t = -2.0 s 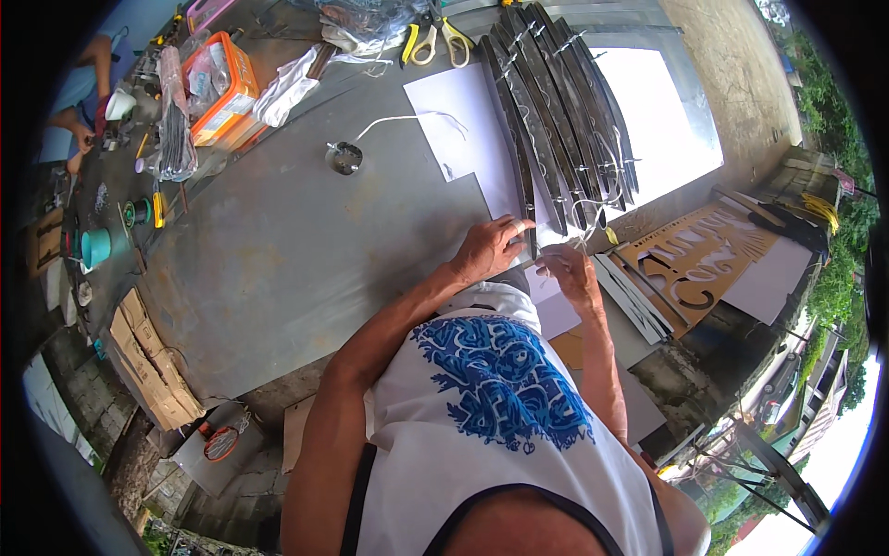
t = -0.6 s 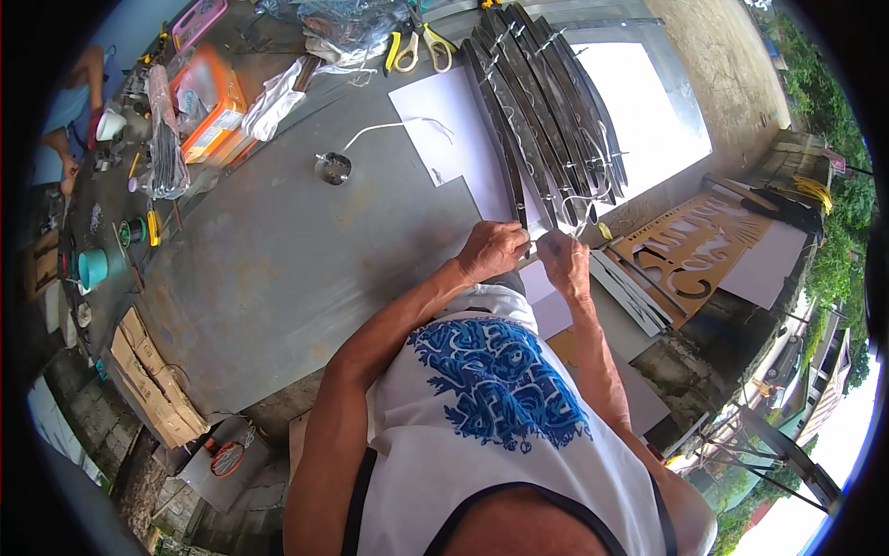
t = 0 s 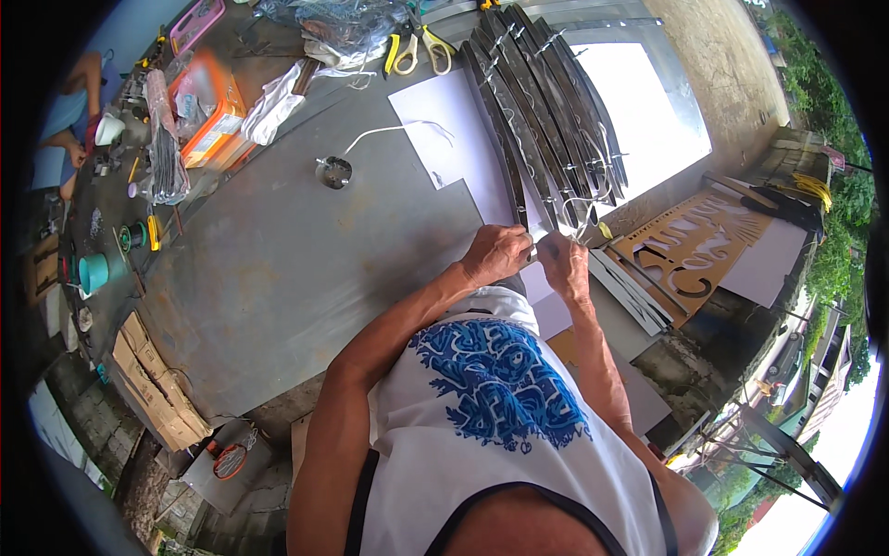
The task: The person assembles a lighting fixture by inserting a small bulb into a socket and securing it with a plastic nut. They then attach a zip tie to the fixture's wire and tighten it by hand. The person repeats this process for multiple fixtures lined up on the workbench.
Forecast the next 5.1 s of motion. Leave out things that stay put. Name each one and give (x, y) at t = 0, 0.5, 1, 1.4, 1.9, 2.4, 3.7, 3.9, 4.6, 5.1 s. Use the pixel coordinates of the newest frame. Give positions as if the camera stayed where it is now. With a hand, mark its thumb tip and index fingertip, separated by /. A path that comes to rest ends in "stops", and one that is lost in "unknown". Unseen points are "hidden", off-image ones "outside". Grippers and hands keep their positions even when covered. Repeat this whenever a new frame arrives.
white fixture lead wire: (535, 249) (541, 249) (531, 220) (545, 251) (542, 254) (546, 236) (542, 246) (540, 246) (487, 259) (489, 258)
left hand: (531, 248)/(524, 247) (530, 248)/(524, 246) (522, 230)/(514, 208) (524, 218)/(524, 199) (525, 214)/(525, 202) (523, 216)/(522, 204) stops
right hand: (542, 245)/(544, 245) (556, 255)/(554, 251) (536, 219)/(537, 218) (530, 220)/(536, 211) (544, 220)/(538, 212) (568, 252)/(557, 233) (539, 236)/(533, 236) (535, 239)/(530, 234) (575, 239)/(573, 234) (561, 239)/(566, 224)

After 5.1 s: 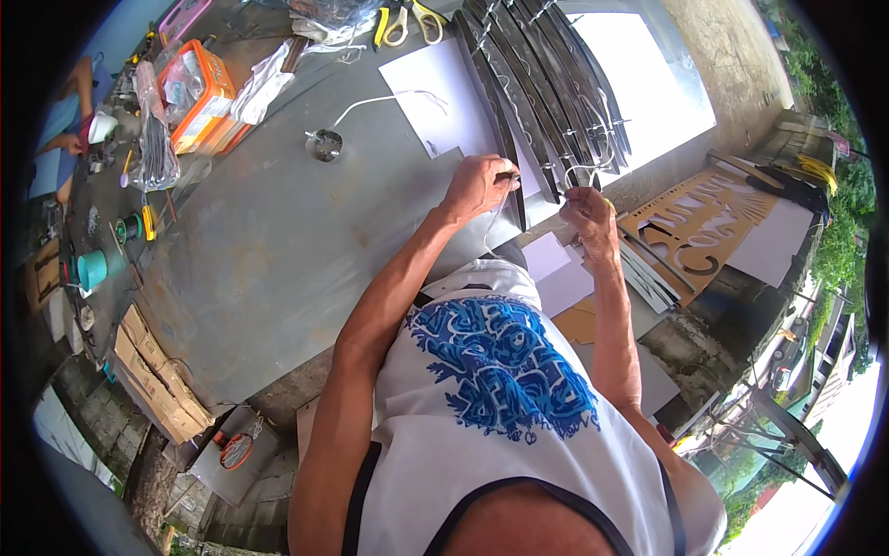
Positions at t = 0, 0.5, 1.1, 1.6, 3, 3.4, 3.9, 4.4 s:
curved black metal fixture arm: (496, 114) (495, 113) (491, 111) (490, 92) (500, 98) stops
white fixture lead wire: (489, 229) (489, 230) (496, 234) (507, 225) (480, 214) stops
clear bag of white zip ties: hidden hidden hidden outside outside outside outside (446, 27)
left hand: (517, 184)/(517, 172) (519, 184)/(517, 167) (519, 184)/(519, 175) (517, 164)/(524, 154) (430, 178)/(416, 152) (428, 178)/(416, 153) (432, 182)/(417, 156) (422, 172)/(402, 150)
right hand: (564, 208)/(569, 194) (555, 183)/(558, 167) (534, 204)/(539, 192) (526, 178)/(525, 169) (383, 69)/(380, 67) outside outside (497, 2)/(491, 2)

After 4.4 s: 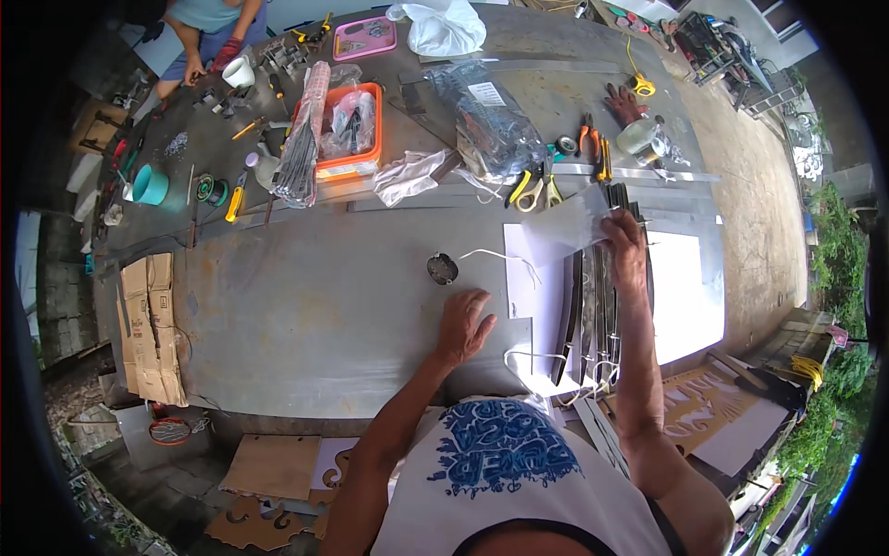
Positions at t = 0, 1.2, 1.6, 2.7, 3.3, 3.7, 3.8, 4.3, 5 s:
clear bag of white zip ties: (567, 227) (478, 344) (484, 351) (508, 383) (445, 333) stops
white zip tie: hidden hidden hidden hidden (499, 342) (524, 348) (524, 356) (522, 364) (533, 398)
left hand: (493, 320)/(486, 295) (470, 333)/(457, 349) (481, 343)/(470, 343) (511, 374)/(490, 378) (441, 326)/(432, 314) (512, 366)/(515, 349) (524, 366)/(527, 356) (529, 365)/(524, 370) (533, 371)/(535, 365)
right hand: (607, 222)/(602, 218) (503, 340)/(503, 327) (501, 342)/(505, 336) (528, 379)/(529, 371) (524, 351)/(525, 349) (541, 375)/(533, 376) (540, 381)/(533, 382) (543, 386)/(530, 382) (543, 412)/(543, 405)

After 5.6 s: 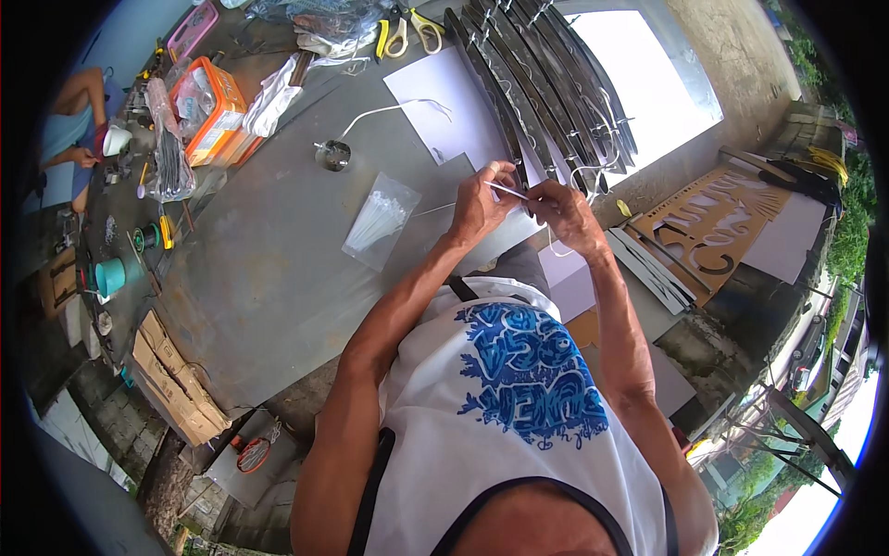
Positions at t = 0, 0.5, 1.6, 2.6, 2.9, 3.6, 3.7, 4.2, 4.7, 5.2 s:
white fixture lead wire: (554, 247) hidden (512, 223) (511, 216) (508, 217) (497, 225) (496, 225) (484, 230) (501, 230) (507, 232)
white zip tie: (508, 190) (499, 166) (513, 165) (512, 162) (511, 163) (506, 169) (504, 169) (505, 172) stops
left hand: (518, 195)/(512, 168) (520, 171)/(515, 151) (510, 166)/(504, 140) (507, 165)/(516, 153) (503, 166)/(503, 155) (502, 174)/(497, 164) (502, 174)/(497, 167) (501, 175)/(499, 174) (502, 170)/(501, 171) (512, 180)/(487, 159)
right hand: (531, 205)/(530, 200) (529, 177)/(523, 174) (527, 179)/(531, 180) (519, 175)/(520, 170) (517, 178)/(520, 178) stops

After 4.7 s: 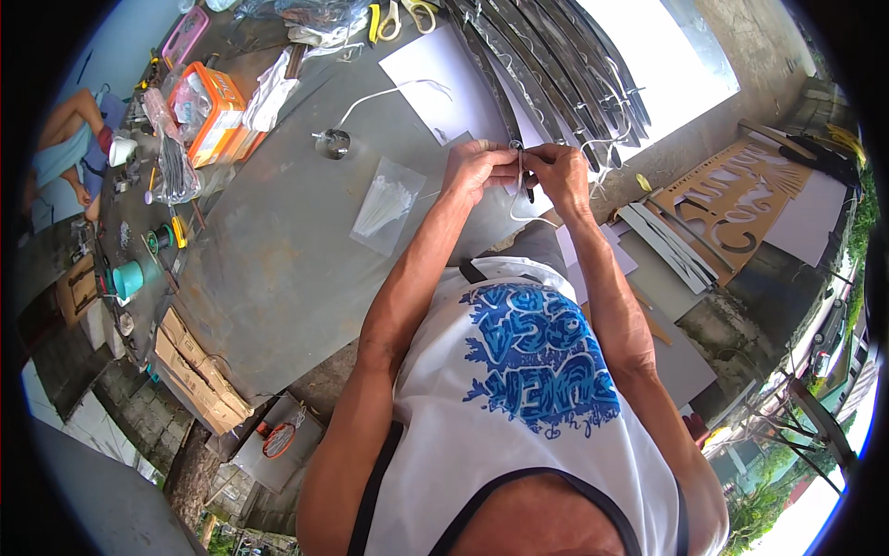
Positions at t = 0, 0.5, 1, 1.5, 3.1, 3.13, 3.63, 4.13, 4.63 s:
white fixture lead wire: (514, 211) (520, 211) (523, 212) (499, 230) (492, 240) (492, 240) (492, 240) (492, 244) (497, 219)
left hand: (512, 149)/(512, 151) (523, 160)/(496, 138) (507, 157)/(511, 146) (518, 159)/(519, 154) (519, 160)/(519, 155) (518, 160)/(519, 155) (521, 159)/(519, 153) (520, 157)/(519, 150) (508, 157)/(504, 142)

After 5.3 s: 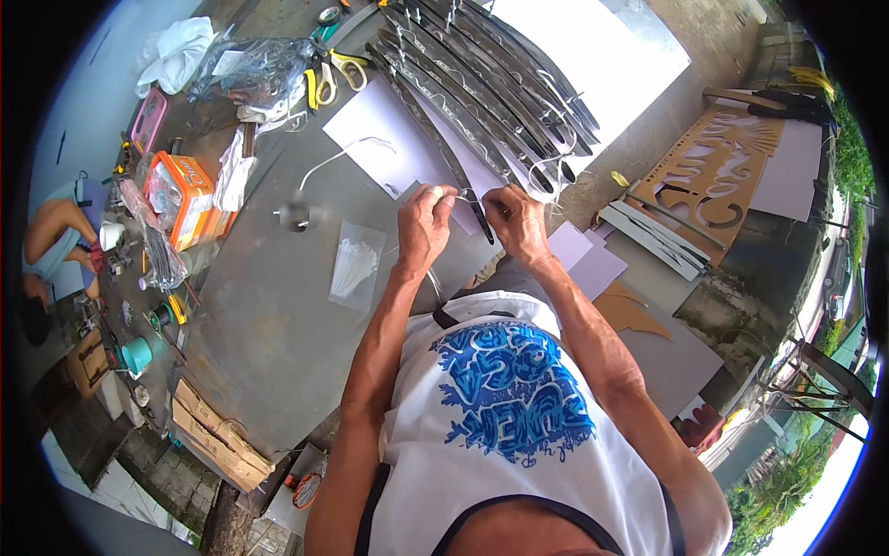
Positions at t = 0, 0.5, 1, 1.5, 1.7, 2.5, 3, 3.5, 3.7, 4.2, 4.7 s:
curved black metal fixture arm: (435, 136) (433, 134) (430, 134) (430, 134) (429, 134) (434, 141) (434, 137) (436, 138) (435, 135) (437, 144) (446, 153)
left hand: (452, 200)/(453, 188) (475, 212)/(475, 192) (474, 207)/(474, 192) (471, 203)/(473, 197) (469, 201)/(472, 196) (448, 203)/(447, 192) (454, 192)/(451, 189) (454, 205)/(449, 202) (456, 203)/(452, 198) (457, 193)/(454, 188) (461, 188)/(467, 179)

